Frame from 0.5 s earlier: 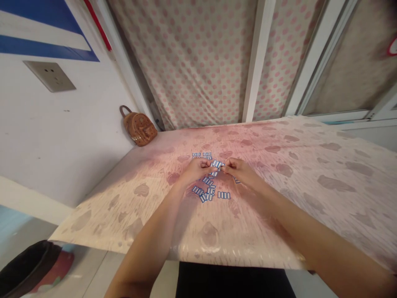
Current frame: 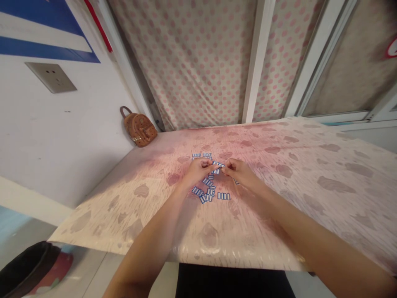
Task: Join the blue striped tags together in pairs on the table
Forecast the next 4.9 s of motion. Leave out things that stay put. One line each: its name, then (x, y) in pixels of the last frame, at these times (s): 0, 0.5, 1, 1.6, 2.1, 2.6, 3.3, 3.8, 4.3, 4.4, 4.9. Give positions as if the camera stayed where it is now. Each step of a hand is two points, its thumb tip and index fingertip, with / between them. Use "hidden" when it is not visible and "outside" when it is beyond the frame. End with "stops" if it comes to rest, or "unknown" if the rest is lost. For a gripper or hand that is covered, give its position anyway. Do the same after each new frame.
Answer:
blue striped tag: (216, 171) (219, 169) (216, 169) (217, 168) (221, 164) (220, 162) (223, 162) (220, 161) hidden hidden hidden
blue striped tag: (219, 165) (221, 163) (223, 160) (219, 167) (223, 163) (221, 162) (224, 161) (222, 160) (227, 155) stops
blue striped tag: (211, 176) (211, 176) (211, 176) (211, 176) (211, 176) (211, 176) (211, 176) (211, 176) (211, 176) (210, 176) (221, 162)
left hand: (222, 166)/(214, 169) (223, 164)/(213, 168) (220, 162)/(217, 165) (217, 163)/(219, 161) (221, 162)/(220, 163) (218, 161)/(217, 162) (220, 160)/(219, 161) (219, 160)/(219, 160) (212, 175)/(212, 173) (212, 176)/(211, 173) (219, 162)/(214, 162)
right hand: (221, 168)/(226, 171) (223, 161)/(226, 166) (227, 161)/(229, 164) (221, 166)/(226, 169) (227, 163)/(229, 167) (223, 168)/(221, 157) (224, 165)/(219, 158) (225, 162)/(222, 162) (232, 157)/(232, 160) stops

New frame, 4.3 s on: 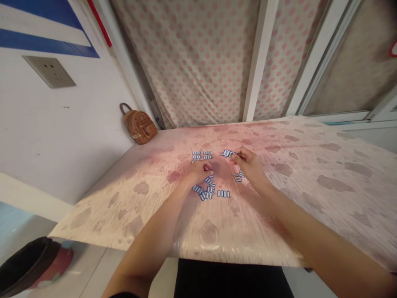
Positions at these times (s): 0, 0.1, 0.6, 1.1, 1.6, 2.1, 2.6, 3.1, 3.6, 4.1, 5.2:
blue striped tag: (228, 153) (227, 154) (226, 155) (225, 162) (223, 163) (223, 160) (222, 159) (223, 159) (222, 159) hidden hidden
blue striped tag: (211, 174) (210, 174) (222, 160) (221, 160) (220, 160) (220, 159) (219, 158) (221, 159) (220, 158) (216, 157) (221, 161)
blue striped tag: (238, 179) (238, 179) (238, 179) (238, 179) (238, 179) (238, 179) (238, 179) (238, 179) (238, 179) (236, 178) (226, 159)
left hand: (212, 173)/(212, 171) (212, 174)/(211, 171) (220, 159)/(215, 160) (222, 161)/(217, 162) (220, 161)/(217, 159) (218, 159)/(216, 159) (220, 159)/(221, 155) (222, 163)/(222, 157) (216, 157)/(215, 159) (210, 156)/(211, 159) (215, 159)/(216, 161)
right hand: (232, 155)/(232, 158) (232, 155)/(232, 158) (231, 157)/(230, 159) (224, 161)/(227, 164) (226, 161)/(225, 163) (224, 164)/(219, 157) (225, 159)/(226, 166) (227, 158)/(229, 166) (228, 160)/(229, 165) (237, 177)/(235, 173) (227, 161)/(230, 163)

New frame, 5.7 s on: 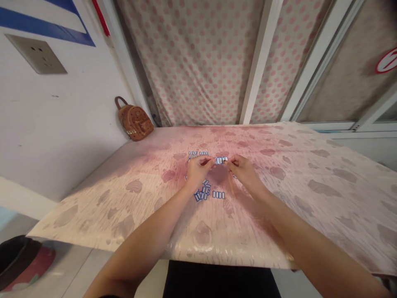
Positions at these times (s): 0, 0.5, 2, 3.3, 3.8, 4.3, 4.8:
blue striped tag: (219, 161) (219, 160) (217, 161) (219, 160) (219, 160) (220, 157) (205, 148)
left hand: (215, 159)/(216, 161) (215, 160)/(216, 161) (212, 160)/(213, 161) (216, 160)/(217, 162) (215, 159)/(216, 161) (216, 158)/(218, 157) (199, 150)/(200, 149)
right hand: (226, 162)/(228, 166) (224, 163)/(226, 159) (228, 158)/(228, 161) (227, 162)/(228, 167) (222, 164)/(222, 156) (227, 158)/(222, 158) (220, 176)/(221, 176)

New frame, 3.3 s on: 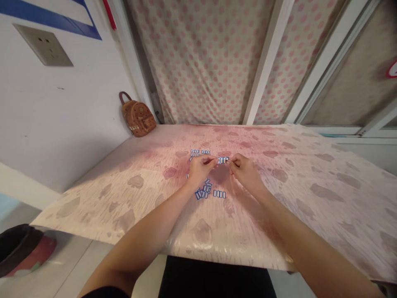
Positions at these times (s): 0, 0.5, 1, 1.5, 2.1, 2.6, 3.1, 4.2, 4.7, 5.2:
blue striped tag: (221, 160) (221, 159) (222, 156) (208, 146) (203, 145) (215, 155) (220, 160) (222, 160) (218, 166) (200, 158)
blue striped tag: (220, 194) (220, 194) (220, 194) (220, 194) (218, 196) (223, 160) (224, 161) (225, 161) (220, 166) hidden
left hand: (218, 159)/(219, 161) (217, 158)/(218, 160) (218, 157)/(220, 156) (202, 148)/(203, 148) (198, 147)/(199, 147) (212, 155)/(211, 155) (218, 160)/(218, 160) (221, 160)/(217, 161) (218, 163)/(215, 164) (197, 158)/(196, 159)
right hand: (229, 162)/(230, 167) (224, 164)/(224, 156) (230, 157)/(225, 157) (221, 175)/(222, 176) (226, 197)/(226, 193) (229, 164)/(223, 166) (230, 164)/(231, 168) (226, 165)/(221, 158) (224, 165)/(225, 169) (232, 161)/(229, 162)

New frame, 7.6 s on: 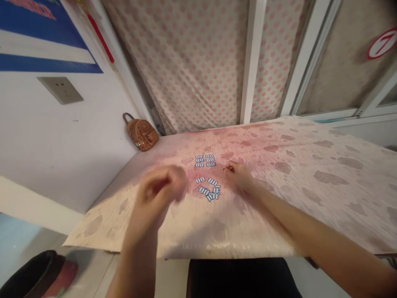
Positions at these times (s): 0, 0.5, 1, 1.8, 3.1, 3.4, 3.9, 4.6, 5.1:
blue striped tag: (200, 180) (196, 178) (198, 173) (203, 166) (215, 163) (217, 163) (218, 164) (207, 159) (208, 159)
blue striped tag: (213, 181) (209, 182) (211, 182) (213, 164) (218, 164) (220, 165) (220, 164) hidden hidden
left hand: (186, 170)/(185, 185) (202, 180)/(200, 180) (199, 174)/(197, 175) (204, 164)/(201, 169) (219, 164)/(216, 166) (220, 164)/(216, 167) (217, 163)/(216, 165) (202, 159)/(203, 161) (202, 160)/(204, 161)
right hand: (226, 170)/(225, 172) (214, 183)/(212, 180) (212, 183)/(213, 178) (223, 163)/(215, 162) (223, 161)/(228, 165) (223, 162)/(227, 165) (224, 162)/(225, 165) (217, 195)/(219, 189) (218, 194)/(219, 189)

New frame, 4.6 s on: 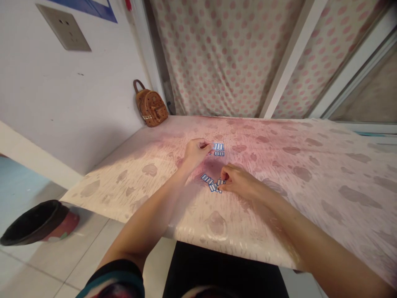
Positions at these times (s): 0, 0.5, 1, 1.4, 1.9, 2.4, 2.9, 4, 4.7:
blue striped tag: (218, 147) (219, 147) (220, 148) (230, 152) (230, 152) (229, 150) (218, 145) stops
blue striped tag: (221, 182) (221, 182) (226, 160) (234, 152) (234, 153) (234, 152) hidden hidden hidden
blue striped tag: (218, 190) (218, 190) (218, 190) (218, 190) (218, 190) (218, 190) (218, 190) (220, 183) (218, 181)
left hand: (212, 145)/(213, 148) (212, 146)/(213, 148) (216, 148)/(217, 150) (227, 151)/(226, 153) (229, 152)/(227, 154) (226, 150)/(225, 152) (213, 144)/(214, 146) (214, 146)/(215, 148) (215, 148)/(216, 149)
right hand: (220, 187)/(224, 181) (221, 185)/(225, 181) (231, 159)/(233, 160) (239, 152)/(242, 157) (238, 153)/(241, 158) (237, 153)/(240, 157) (232, 170)/(236, 169) (220, 189)/(226, 182) (226, 177)/(229, 179)

